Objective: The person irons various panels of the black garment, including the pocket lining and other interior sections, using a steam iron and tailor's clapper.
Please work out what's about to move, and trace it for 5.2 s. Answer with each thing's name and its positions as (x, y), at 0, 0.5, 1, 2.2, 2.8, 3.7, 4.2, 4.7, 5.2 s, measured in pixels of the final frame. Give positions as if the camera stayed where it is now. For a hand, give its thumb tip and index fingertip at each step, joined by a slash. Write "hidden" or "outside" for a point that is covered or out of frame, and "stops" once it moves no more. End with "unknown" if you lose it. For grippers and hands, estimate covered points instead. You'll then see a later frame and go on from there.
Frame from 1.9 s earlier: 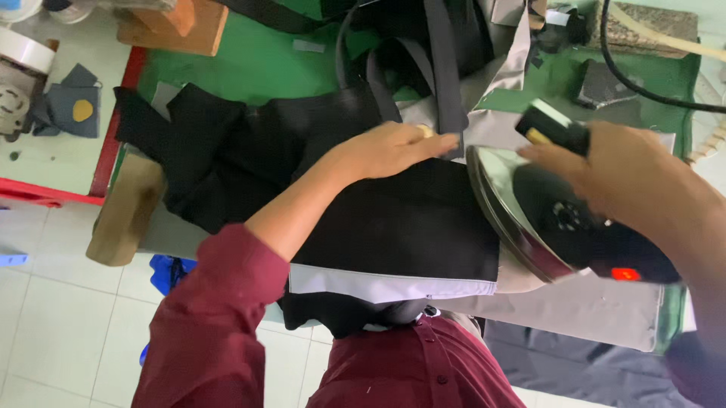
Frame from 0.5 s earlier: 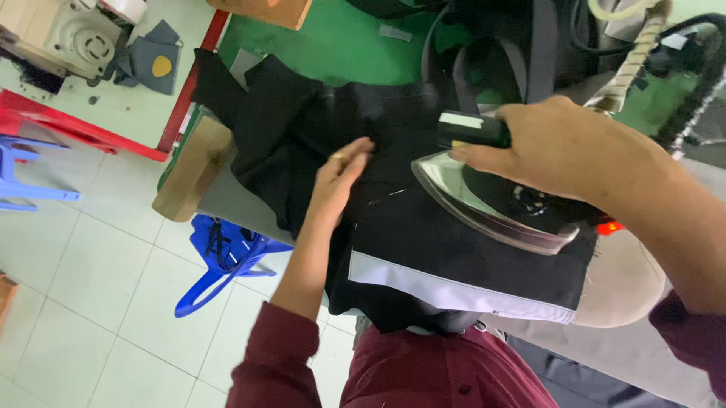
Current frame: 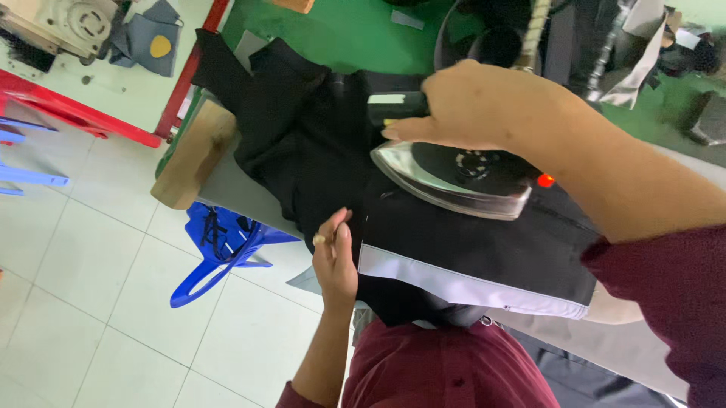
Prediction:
steam iron: (465, 161) (429, 150) (408, 142) (508, 169) (680, 249) (679, 275) (658, 240) (607, 205) (693, 220)
wooden tailor's clapper: (194, 154) (194, 154) (200, 149) (347, 164) (436, 160) (424, 160) (376, 168) (357, 183) (472, 170)
left hand: (343, 235)/(344, 217) (268, 209)/(263, 203) (226, 148)/(200, 117) (357, 157)/(341, 113) (437, 203)/(478, 161) (437, 194)/(458, 143) (383, 185)/(382, 135) (369, 183)/(360, 139) (471, 214)/(520, 178)
right hand: (385, 137)/(453, 132) (347, 134)/(424, 139) (337, 127)/(406, 130) (443, 127)/(492, 151) (614, 187)/(677, 241) (638, 238)/(691, 265) (601, 214)/(666, 232) (551, 163)/(593, 170) (645, 144)/(699, 195)

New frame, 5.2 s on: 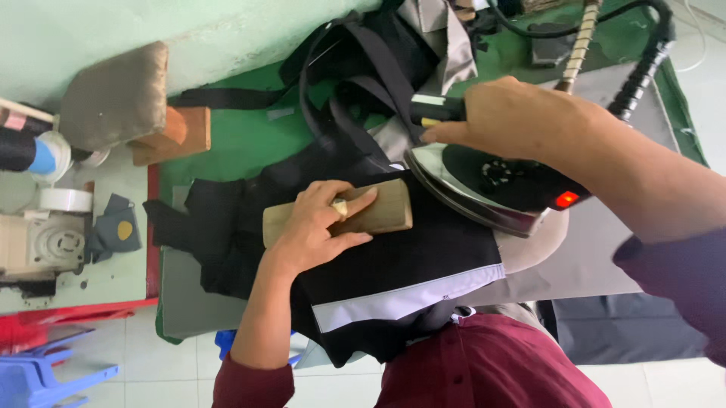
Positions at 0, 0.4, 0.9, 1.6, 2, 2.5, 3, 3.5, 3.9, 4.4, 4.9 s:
steam iron: (493, 168) (550, 185) (610, 193) (443, 185) (387, 198) (326, 216) (367, 205) (441, 194) (472, 205) (448, 202) (377, 209)
wooden tailor's clapper: (338, 215) (373, 202) (417, 200) (291, 238) (284, 257) (274, 315) (274, 340) (311, 303) (314, 271) (294, 245) (283, 268)
left hand: (368, 243)/(377, 200) (403, 234)/(422, 191) (450, 229)/(466, 182) (309, 238)/(282, 207) (290, 240)/(266, 219) (267, 311)/(239, 292) (226, 348)/(266, 313) (299, 309)/(284, 267) (340, 275)/(306, 242) (324, 235)/(295, 202) (271, 250)/(261, 231)
right hand: (419, 139)/(493, 145) (483, 153)/(553, 168) (542, 157)/(613, 167) (374, 175)/(436, 158) (321, 209)/(358, 176) (258, 242)/(311, 212) (305, 224)/(369, 195) (375, 189)/(441, 172) (416, 206)/(475, 187) (397, 203)/(457, 181) (318, 218)/(379, 187)

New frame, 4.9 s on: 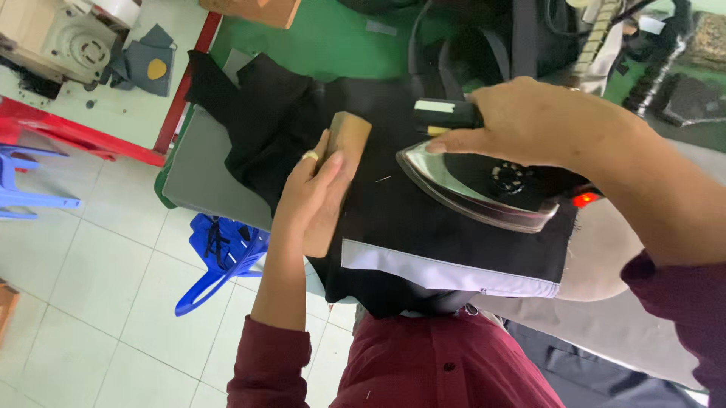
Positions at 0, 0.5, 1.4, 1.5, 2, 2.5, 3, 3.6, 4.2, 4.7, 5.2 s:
steam iron: (493, 172) (414, 145) (462, 161) (497, 166) (624, 233) (639, 242) (677, 276) (703, 305) outside (711, 157) (718, 157)
wooden tailor's clapper: (334, 185) (278, 283) (307, 269) (317, 234) (431, 153) (437, 158) (459, 159) (506, 165) (547, 179) (540, 178) (502, 171)
left hand: (336, 160)/(325, 136) (232, 263)/(281, 261) (295, 272)/(299, 253) (314, 245)/(309, 204) (451, 195)/(484, 142) (456, 201)/(495, 162) (474, 204)/(515, 167) (516, 215)/(570, 172) (591, 232)/(600, 129) (596, 234)/(596, 139) (522, 122)/(523, 73)
right hand: (427, 151)/(503, 151) (336, 138)/(408, 130) (392, 145)/(463, 141) (429, 144)/(502, 145) (579, 186)/(653, 218) (597, 196)/(663, 234) (639, 237)/(696, 270) (679, 265)/outside outside outside (504, 206)/(520, 156)

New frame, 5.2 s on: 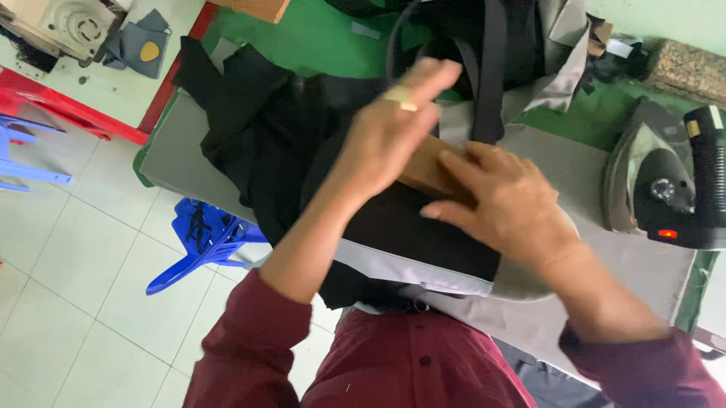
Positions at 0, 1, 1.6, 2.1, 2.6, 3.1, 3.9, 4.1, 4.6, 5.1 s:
steam iron: (667, 181) (667, 181) (667, 181) (667, 181) (667, 181) (667, 181) (667, 181) (667, 181) (661, 177) (543, 234)
wooden tailor's clapper: (437, 170) (442, 167) (336, 116) (510, 175) (570, 212) (569, 209) stops
black garment with white band: (323, 181) (323, 181) (323, 181) (323, 181) (323, 181) (352, 178) (401, 190) (395, 187) (373, 193) (373, 193)
left hand: (431, 120)/(451, 78) (340, 136)/(348, 119) (259, 172)/(283, 158) (306, 204)/(296, 185) (451, 275)/(458, 266) (454, 282)/(464, 272) (437, 214)/(443, 165) (346, 166)/(345, 149) (361, 202)/(357, 170) (377, 195)/(370, 156)
right hand: (440, 205)/(458, 158) (430, 188)/(430, 141) (315, 158)/(299, 120) (483, 202)/(488, 161) (560, 212)/(571, 233) (510, 170)/(517, 169) (504, 260)/(553, 209) (538, 249)/(586, 208) (651, 136)/(665, 161) (510, 203)/(572, 230)

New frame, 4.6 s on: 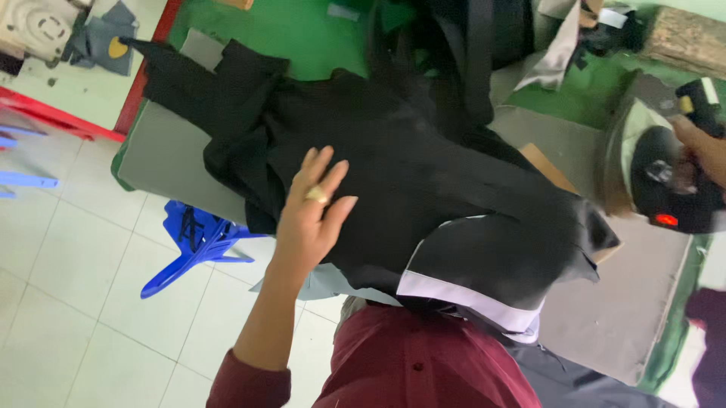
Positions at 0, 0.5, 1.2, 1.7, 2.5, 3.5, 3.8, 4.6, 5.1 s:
steam iron: (664, 159) (540, 227) (399, 161) (331, 147) (556, 212) (488, 205) (398, 167) (388, 156) (570, 208)
left hand: (349, 202)/(343, 169) (365, 194)/(357, 152) (295, 227)/(286, 200) (294, 267)/(279, 247) (332, 172)/(315, 127) (379, 284)/(356, 243) (383, 288)/(351, 260) (364, 294)/(350, 266) (363, 238)/(332, 200)
right hand: (654, 116)/(668, 142) (506, 198)/(571, 224) (319, 146)/(393, 149) (249, 151)/(323, 140) (514, 202)/(587, 216) (431, 183)/(503, 196) (317, 151)/(396, 155) (311, 168)/(393, 153) (517, 181)/(600, 204)

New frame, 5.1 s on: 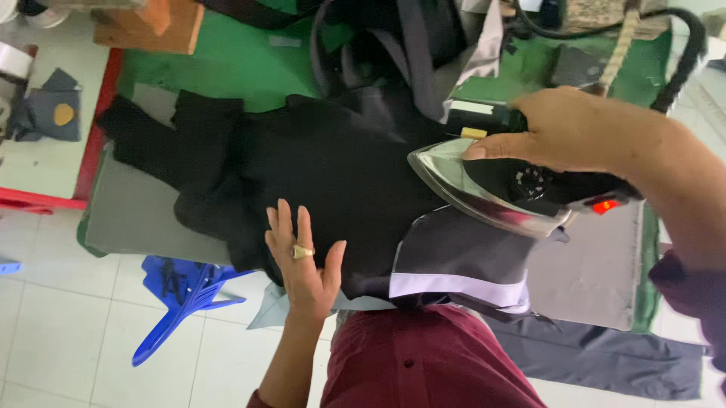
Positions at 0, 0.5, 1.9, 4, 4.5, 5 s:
steam iron: (516, 172) (618, 216) (635, 107) (568, 202) (439, 202) (327, 201)
black garment with white band: (335, 187) (335, 187) (358, 203) (293, 209) stops
left hand: (340, 247)/(301, 216) (344, 243)/(309, 208) (246, 226)/(253, 241) (419, 252)/(418, 159) (371, 254)/(355, 166) (319, 283)/(278, 249)
right hand: (463, 159)/(539, 163) (592, 191)/(632, 216) (561, 247)/(541, 260) (582, 224)/(571, 207) (438, 236)/(489, 219) (297, 243)/(357, 225)

